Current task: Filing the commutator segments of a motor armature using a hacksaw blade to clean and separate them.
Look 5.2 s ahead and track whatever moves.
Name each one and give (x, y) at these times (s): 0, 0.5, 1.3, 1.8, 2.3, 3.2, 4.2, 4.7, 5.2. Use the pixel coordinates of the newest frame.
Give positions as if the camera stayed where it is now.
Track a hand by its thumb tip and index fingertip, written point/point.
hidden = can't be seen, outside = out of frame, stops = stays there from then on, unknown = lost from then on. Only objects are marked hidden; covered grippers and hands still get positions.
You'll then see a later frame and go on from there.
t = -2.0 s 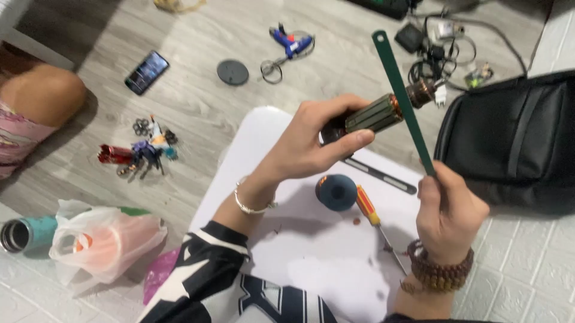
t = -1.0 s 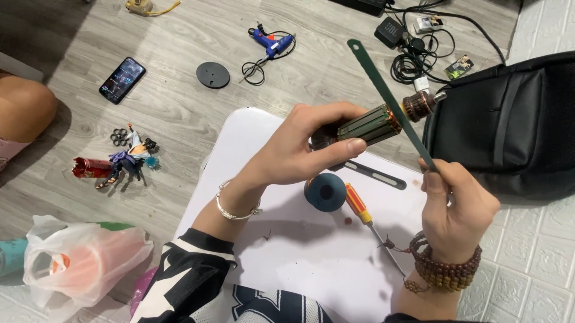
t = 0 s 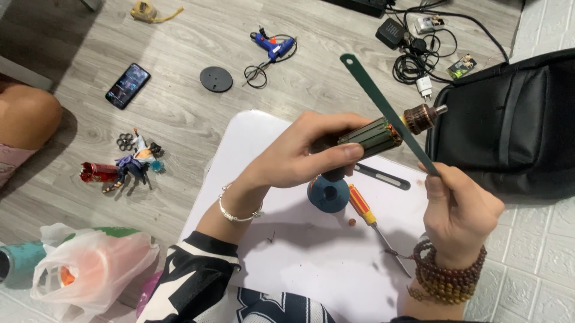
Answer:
motor armature with copper commutator: (377, 135) (368, 136) (324, 114) (358, 136) (337, 128) (322, 121) (353, 140) (341, 143) (356, 147)
dark green hacksaw blade: (391, 116) (382, 115) (377, 130) (372, 128) (368, 131) (371, 136) (353, 116) (359, 141) (352, 115)
left hand: (358, 156)/(382, 135) (352, 152)/(377, 137) (306, 129)/(332, 119) (350, 159)/(360, 150) (334, 150)/(341, 140) (324, 143)/(331, 132) (358, 162)/(358, 156) (348, 165)/(345, 161) (366, 168)/(372, 158)
right hand: (426, 169)/(430, 161) (421, 168)/(425, 160) (431, 174)/(434, 168) (422, 168)/(426, 162) (423, 175)/(423, 169) (431, 173)/(434, 170) (390, 167)/(390, 157) (415, 173)/(410, 164) (394, 167)/(394, 158)

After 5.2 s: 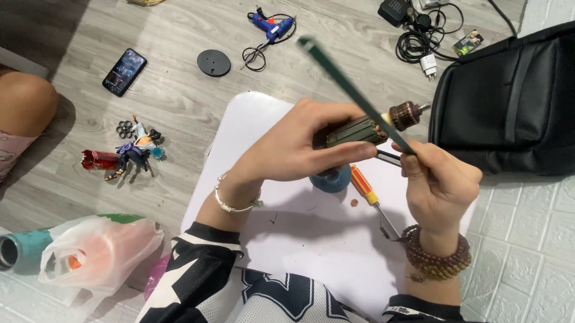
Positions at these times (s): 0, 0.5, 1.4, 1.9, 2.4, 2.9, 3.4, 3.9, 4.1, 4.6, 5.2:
motor armature with copper commutator: (362, 132) (339, 125) (356, 128) (350, 135) (346, 133) (350, 136) (351, 135) (342, 129) (334, 126) (355, 120) (349, 137)
dark green hacksaw blade: (357, 97) (388, 134) (360, 116) (338, 123) (328, 121) (333, 119) (336, 120) (335, 122) (341, 123) (335, 98) (335, 122)
left hand: (373, 154)/(379, 143) (346, 146)/(340, 144) (367, 152)/(368, 138) (363, 159)/(363, 149) (352, 156)/(355, 138) (357, 157)/(363, 138) (360, 156)/(364, 139) (352, 152)/(353, 136) (345, 152)/(333, 144) (360, 142)/(372, 119) (359, 160)/(367, 140)
right hand: (401, 152)/(401, 142) (458, 177)/(454, 164) (419, 157)/(419, 148) (415, 164)/(417, 152) (414, 162)/(417, 153) (414, 161)/(416, 151) (416, 160)/(417, 151) (417, 160)/(419, 152) (422, 162)/(426, 152) (405, 156)/(408, 146) (411, 163)/(414, 152)

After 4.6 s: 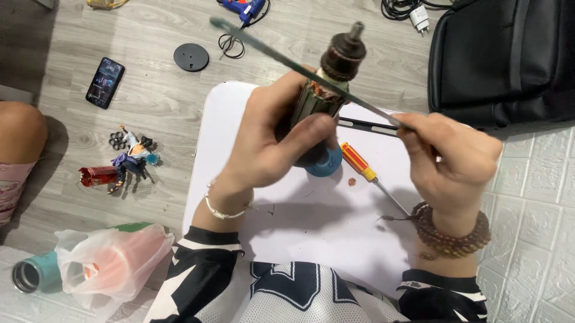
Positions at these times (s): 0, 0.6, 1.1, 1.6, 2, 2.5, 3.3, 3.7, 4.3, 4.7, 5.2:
motor armature with copper commutator: (321, 99) (319, 119) (294, 109) (304, 117) (314, 124) (333, 132) (291, 127) (311, 126) (331, 136) (334, 135) (331, 130)
dark green hacksaw blade: (307, 74) (312, 101) (323, 102) (316, 106) (311, 111) (303, 116) (319, 126) (296, 123) (309, 137) (333, 115) (327, 129)
left hand: (330, 124)/(341, 93) (333, 143)/(341, 118) (305, 139)/(302, 125) (317, 145)/(320, 120) (334, 150)/(336, 124) (346, 157)/(353, 129) (305, 151)/(306, 130) (328, 156)/(332, 117) (348, 158)/(354, 130) (347, 158)/(353, 137) (347, 150)/(355, 121)
right hand: (395, 126)/(396, 115) (403, 133)/(404, 120) (420, 130)/(421, 116) (409, 129)/(415, 115) (405, 131)/(411, 118) (398, 143)/(403, 123) (415, 145)/(414, 126) (405, 139)/(402, 125) (400, 150)/(399, 135) (407, 136)/(410, 125) (411, 138)/(418, 121)

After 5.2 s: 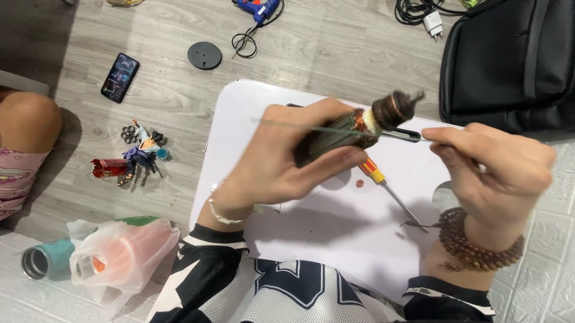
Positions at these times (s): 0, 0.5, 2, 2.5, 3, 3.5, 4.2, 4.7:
motor armature with copper commutator: (344, 134) (339, 129) (372, 135) (312, 124) (319, 109) (325, 124) (348, 141) (361, 143)
dark green hacksaw blade: (339, 131) (364, 110) (334, 86) (345, 122) (335, 108) (317, 111) (311, 132) (319, 140)
left hand: (359, 154)/(369, 125) (356, 153)/(354, 131) (386, 157)/(386, 131) (327, 144)/(331, 115) (331, 132)/(335, 97) (335, 148)/(342, 108) (361, 159)/(372, 132) (369, 165)/(387, 132)
right hand: (424, 143)/(431, 126) (435, 138)/(443, 127) (402, 145)/(411, 134) (435, 157)/(431, 140) (416, 150)/(418, 132) (405, 154)/(405, 132) (406, 153)/(404, 141) (409, 155)/(415, 142)

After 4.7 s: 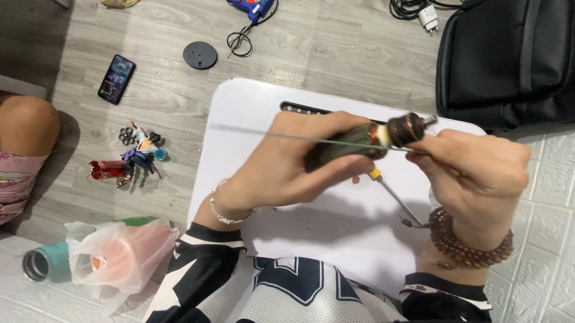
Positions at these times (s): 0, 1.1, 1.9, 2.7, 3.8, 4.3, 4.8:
motor armature with copper commutator: (355, 142) (329, 133) (327, 129) (340, 131) (331, 114) (334, 119) (336, 122)
dark green hacksaw blade: (314, 140) (342, 130) (348, 119) (333, 115) (334, 103) (362, 87) (365, 87)
left hand: (364, 163)/(380, 130) (339, 159)/(347, 115) (338, 153)/(347, 118) (354, 153)/(363, 122) (341, 139)/(346, 100) (348, 146)/(353, 114) (347, 148)/(352, 116)
right hand: (405, 153)/(410, 140) (429, 150)/(433, 134) (427, 149)/(432, 127) (408, 146)/(414, 130) (413, 141)/(422, 126) (425, 157)/(424, 111) (426, 136)/(428, 122)

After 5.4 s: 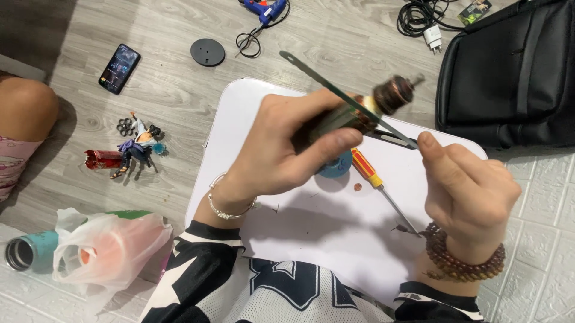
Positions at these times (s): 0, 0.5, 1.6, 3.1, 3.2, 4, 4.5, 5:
motor armature with copper commutator: (346, 119) (345, 117) (347, 128) (333, 119) (331, 119) (335, 120) (324, 118) (339, 124)
dark green hacksaw blade: (349, 100) (354, 107) (350, 115) (342, 115) (346, 118) (355, 122) (350, 125) (347, 123)
left hand: (358, 141)/(361, 123) (353, 138)/(352, 123) (358, 150)/(368, 117) (342, 140)/(350, 111) (335, 140)/(344, 108) (340, 142)/(350, 113) (328, 141)/(337, 112) (343, 146)/(357, 113)
right hand: (428, 145)/(421, 132) (428, 146)/(426, 135) (428, 146)/(422, 140) (425, 148)/(421, 139) (431, 160)/(424, 145) (437, 155)/(433, 147) (429, 159)/(429, 147) (428, 155)/(429, 147)

